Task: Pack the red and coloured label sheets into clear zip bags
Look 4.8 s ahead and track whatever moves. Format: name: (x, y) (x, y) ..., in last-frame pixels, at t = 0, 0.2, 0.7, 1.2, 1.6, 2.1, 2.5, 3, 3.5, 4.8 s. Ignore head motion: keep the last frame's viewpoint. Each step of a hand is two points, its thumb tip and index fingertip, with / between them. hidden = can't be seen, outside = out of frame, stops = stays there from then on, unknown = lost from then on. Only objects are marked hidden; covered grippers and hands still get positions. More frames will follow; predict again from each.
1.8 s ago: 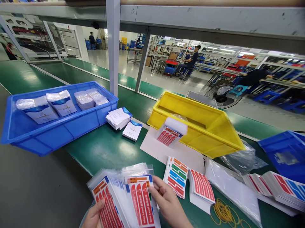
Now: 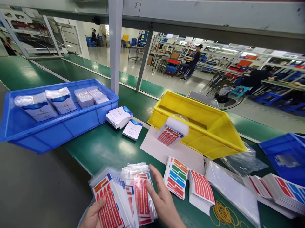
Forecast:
left hand: (107, 198)/(114, 194) (109, 196)/(117, 192) (111, 196)/(116, 193) (112, 197)/(116, 187) (109, 197)/(112, 185) (109, 196)/(113, 185) (111, 197)/(114, 186) (114, 197)/(114, 185) (114, 196)/(115, 187) (113, 196)/(113, 183)
right hand: (147, 182)/(148, 167) (135, 198)/(127, 190) (134, 196)/(127, 183) (141, 189)/(135, 177) (148, 182)/(148, 167) (147, 182)/(142, 172) (138, 191)/(128, 192) (136, 193)/(126, 193) (136, 194)/(129, 195) (138, 191)/(134, 200)

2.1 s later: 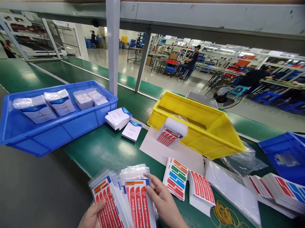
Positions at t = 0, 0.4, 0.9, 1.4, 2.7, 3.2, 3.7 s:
bunch of bagged red label sheets: (109, 201) (112, 203) (114, 203) stops
left hand: (109, 199)/(112, 187) (110, 200)/(114, 188) (113, 199)/(113, 187) (113, 199)/(115, 189) (112, 199)/(113, 185) (114, 200)/(113, 186) (115, 201)/(116, 190)
right hand: (146, 184)/(141, 173) (137, 193)/(128, 194) (135, 195)/(126, 196) (135, 197)/(128, 198) (137, 193)/(133, 202) (134, 197)/(126, 197) (133, 198)/(128, 187)

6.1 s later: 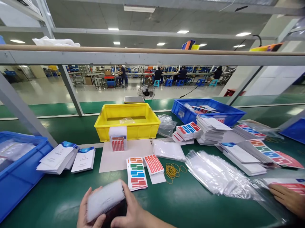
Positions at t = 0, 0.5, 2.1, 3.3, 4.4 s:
bunch of bagged red label sheets: (106, 201) (110, 188) (117, 137) stops
yellow rubber band: hidden hidden hidden (172, 167) (171, 160)
left hand: (102, 208)/(91, 188) (103, 190)/(105, 178) (114, 137)/(103, 132) (122, 152)/(120, 147) (122, 152)/(121, 147)
right hand: (112, 225)/(118, 179) (120, 187)/(114, 178) (120, 150)/(123, 134) (171, 165)/(172, 164) (170, 156)/(171, 157)

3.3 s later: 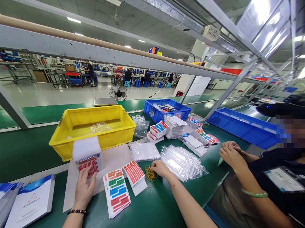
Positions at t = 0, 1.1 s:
right hand: (150, 168)/(151, 166) (148, 160)/(149, 161)

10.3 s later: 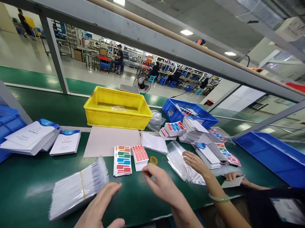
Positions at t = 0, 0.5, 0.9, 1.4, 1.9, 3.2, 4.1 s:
bunch of bagged red label sheets: (79, 189) (79, 189) (79, 189) (79, 189) (78, 192) (78, 190) (74, 200)
yellow rubber band: (82, 186) (82, 186) (82, 186) (82, 186) (82, 186) (80, 188) (76, 194)
yellow rubber band: hidden (106, 207) outside (85, 227) hidden hidden hidden
right hand: (146, 176)/(141, 174) (107, 212)/(109, 202) outside/(103, 223) (106, 209)/(120, 207) (101, 182)/(102, 167) (98, 204)/(89, 164) (84, 195)/(84, 162)

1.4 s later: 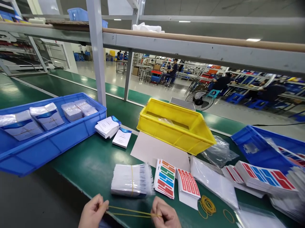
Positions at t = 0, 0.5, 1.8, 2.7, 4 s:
left hand: (109, 200)/(99, 211) (111, 176)/(112, 165) (111, 169)/(114, 162) (127, 179)/(130, 152) (137, 206)/(140, 166)
right hand: (152, 212)/(165, 222) (149, 183)/(148, 170) (141, 201)/(139, 161) (136, 185)/(139, 158) (150, 164)/(139, 155)

